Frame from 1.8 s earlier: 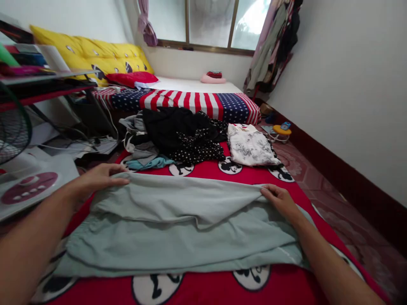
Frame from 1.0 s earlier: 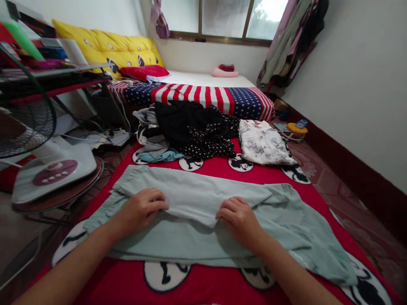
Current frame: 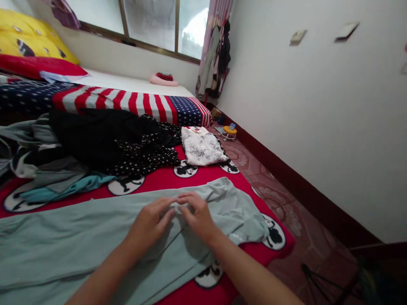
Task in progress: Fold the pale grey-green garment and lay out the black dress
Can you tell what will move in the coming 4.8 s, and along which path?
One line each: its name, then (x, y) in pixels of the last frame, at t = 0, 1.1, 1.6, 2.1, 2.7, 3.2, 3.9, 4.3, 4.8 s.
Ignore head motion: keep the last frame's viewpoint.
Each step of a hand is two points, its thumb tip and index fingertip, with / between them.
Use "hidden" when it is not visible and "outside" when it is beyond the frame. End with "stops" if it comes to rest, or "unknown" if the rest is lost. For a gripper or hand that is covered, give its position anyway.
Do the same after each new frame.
pale grey-green garment: (118, 237) (130, 236) (132, 236) (134, 234) (130, 236) (127, 239) (143, 250) (172, 221) (165, 225)
left hand: (174, 208)/(180, 201) (180, 227)/(189, 207) (185, 224)/(192, 211) (184, 223)/(191, 211) (186, 224)/(191, 212) (187, 224)/(191, 213) (69, 242)/(76, 229) outside outside
right hand: (183, 206)/(178, 202) (176, 228)/(177, 198) (204, 208)/(212, 188) (227, 170)/(227, 170) (221, 177)/(221, 174) (233, 185)/(231, 183) (183, 244)/(172, 236) (108, 277)/(86, 273) (44, 299)/(52, 260)

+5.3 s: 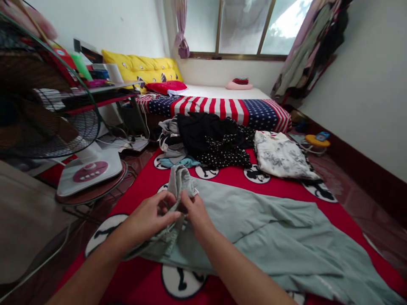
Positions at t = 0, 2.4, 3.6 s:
pale grey-green garment: (251, 229) (285, 241) (278, 240)
left hand: (179, 215)/(178, 206) (273, 229)/(278, 212) (244, 214)/(236, 209)
right hand: (179, 189)/(177, 189) (348, 242)/(355, 230) (305, 226)/(299, 216)

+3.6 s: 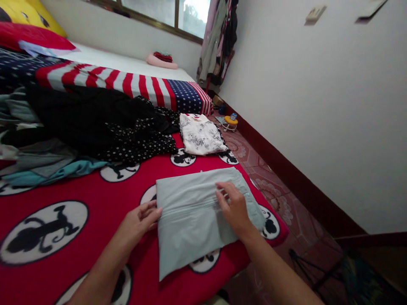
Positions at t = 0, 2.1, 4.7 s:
pale grey-green garment: (200, 212) (203, 133) (203, 133)
black dress with polka-dot sleeves: (102, 125) (102, 125) (155, 194)
left hand: (165, 205)/(162, 201) (179, 199)/(185, 202) (151, 228)/(158, 210)

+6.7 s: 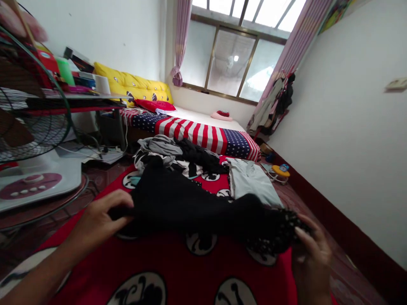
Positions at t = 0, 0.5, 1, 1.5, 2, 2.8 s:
black dress with polka-dot sleeves: (200, 212) (194, 241) (190, 259) (195, 268) (178, 266) (193, 275)
left hand: (134, 214)/(131, 211) (161, 213)/(163, 202) (139, 276)/(151, 266) (169, 259)/(176, 218) unknown
right hand: (295, 227)/(296, 216) (238, 240)/(238, 225) outside/(220, 293) (218, 223)/(224, 203) (254, 225)/(252, 218) (289, 273)/(290, 259)

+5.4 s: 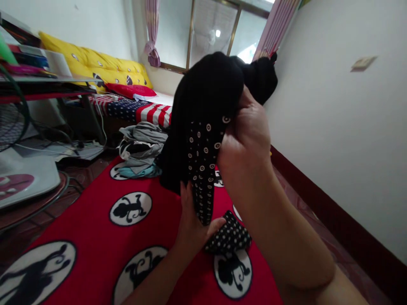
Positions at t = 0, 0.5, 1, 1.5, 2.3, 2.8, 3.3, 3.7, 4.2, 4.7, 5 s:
black dress with polka-dot sleeves: (203, 127) (142, 147) (206, 231) (205, 233) (175, 250) (166, 250) (168, 234) (173, 229) (175, 230) (174, 232) (180, 230)
right hand: (250, 89)/(198, 81) (231, 101)/(217, 104) (284, 220)/(290, 218) (247, 207)/(252, 188) (231, 182)/(232, 180) (261, 214)/(268, 199) (235, 175)/(235, 168) (217, 182)/(217, 168) (211, 197)/(211, 186) (218, 192)/(218, 181) (229, 203)/(229, 191)

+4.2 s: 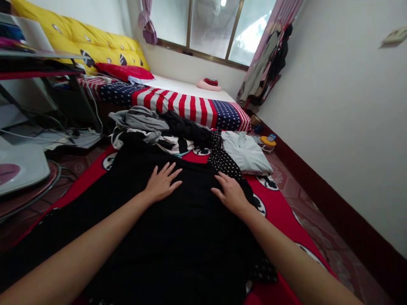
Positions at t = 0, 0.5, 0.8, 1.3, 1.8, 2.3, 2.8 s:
black dress with polka-dot sleeves: (175, 225) (173, 226) (179, 224) (176, 224) (182, 218) (176, 219) (178, 207)
left hand: (180, 181)/(181, 169) (170, 181)/(173, 168) (149, 190)/(152, 176) (122, 191)/(119, 175) (120, 197)/(118, 180) stops
right hand: (213, 191)/(214, 179) (220, 186)/(221, 174) (232, 197)/(232, 184) (237, 199)/(237, 188) outside outside (304, 248)/(272, 232)

